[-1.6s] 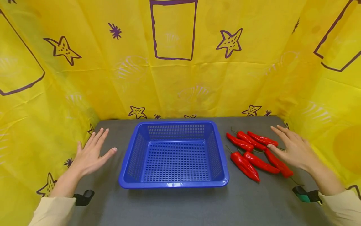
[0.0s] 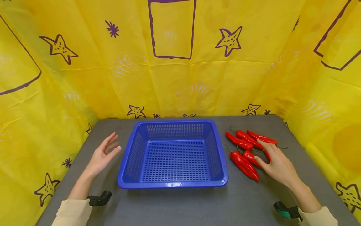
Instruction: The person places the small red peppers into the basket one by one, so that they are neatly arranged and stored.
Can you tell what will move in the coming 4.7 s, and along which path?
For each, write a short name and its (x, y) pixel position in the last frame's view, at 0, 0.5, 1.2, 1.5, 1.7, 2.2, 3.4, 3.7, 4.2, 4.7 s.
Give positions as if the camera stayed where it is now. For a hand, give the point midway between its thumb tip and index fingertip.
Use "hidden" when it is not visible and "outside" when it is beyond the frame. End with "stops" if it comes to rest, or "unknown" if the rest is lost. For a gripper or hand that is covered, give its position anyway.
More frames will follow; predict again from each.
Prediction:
small red pepper: (244, 165) (244, 165) (244, 165) (244, 165) (244, 165) (244, 165) (240, 164) (240, 163) (242, 157) (240, 150)
left hand: (114, 141) (119, 143) (124, 147) stops
right hand: (255, 151) (250, 159) (245, 162) (244, 163) (244, 163) (243, 163) (239, 164) (239, 163) (240, 156) (239, 149)

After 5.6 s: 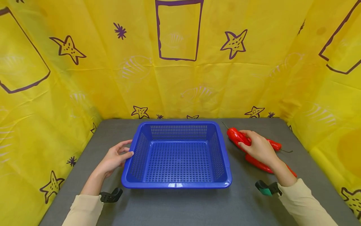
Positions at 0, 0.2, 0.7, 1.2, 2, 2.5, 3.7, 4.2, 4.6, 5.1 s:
small red pepper: (241, 139) (238, 137) (228, 129) (213, 128) (194, 133) (184, 136) (166, 147) (162, 151) (158, 154) (155, 157)
right hand: (239, 138) (236, 135) (225, 127) (211, 124) (191, 130) (181, 133) (163, 145) (159, 148) (156, 148) (152, 152)

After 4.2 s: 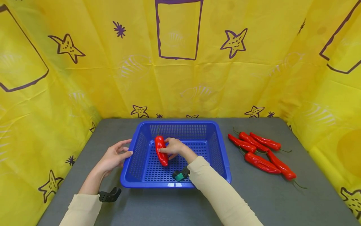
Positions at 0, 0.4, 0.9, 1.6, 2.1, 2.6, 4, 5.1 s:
small red pepper: (161, 151) (158, 153) (154, 156) (151, 160) stops
right hand: (159, 148) (155, 148) (152, 151) (149, 155) (149, 154) (152, 150) (167, 131) (203, 125)

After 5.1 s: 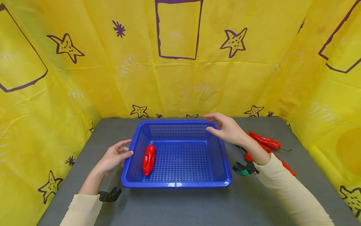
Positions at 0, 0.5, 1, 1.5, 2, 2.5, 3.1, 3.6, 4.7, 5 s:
small red pepper: (250, 158) (250, 158) (250, 158) (250, 158) (250, 158) (250, 158) (259, 160) (259, 160) (256, 158) (254, 154)
right hand: (203, 124) (218, 125) (241, 131) (255, 142) (260, 153) (261, 156) (257, 159) (256, 159) (254, 157) (253, 154)

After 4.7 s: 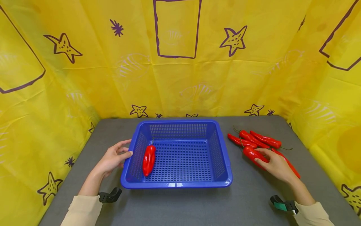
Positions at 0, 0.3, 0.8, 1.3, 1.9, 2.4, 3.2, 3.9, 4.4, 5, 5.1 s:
small red pepper: (258, 158) (256, 154) (251, 147) (247, 139) (238, 130) (231, 125) (219, 123) (202, 127) (190, 132) (179, 139) (178, 140)
right hand: (255, 156) (253, 153) (250, 145) (245, 137) (237, 127) (230, 122) (216, 114) (198, 119) (187, 124) (176, 132) (174, 133)

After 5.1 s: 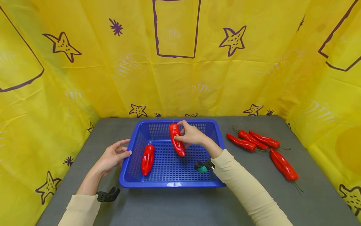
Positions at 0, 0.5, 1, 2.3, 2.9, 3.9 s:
small red pepper: (177, 140) (170, 146) (166, 150) (162, 158) (158, 159) (158, 159)
right hand: (173, 133) (167, 139) (163, 142) (159, 151) (156, 152) (162, 143)

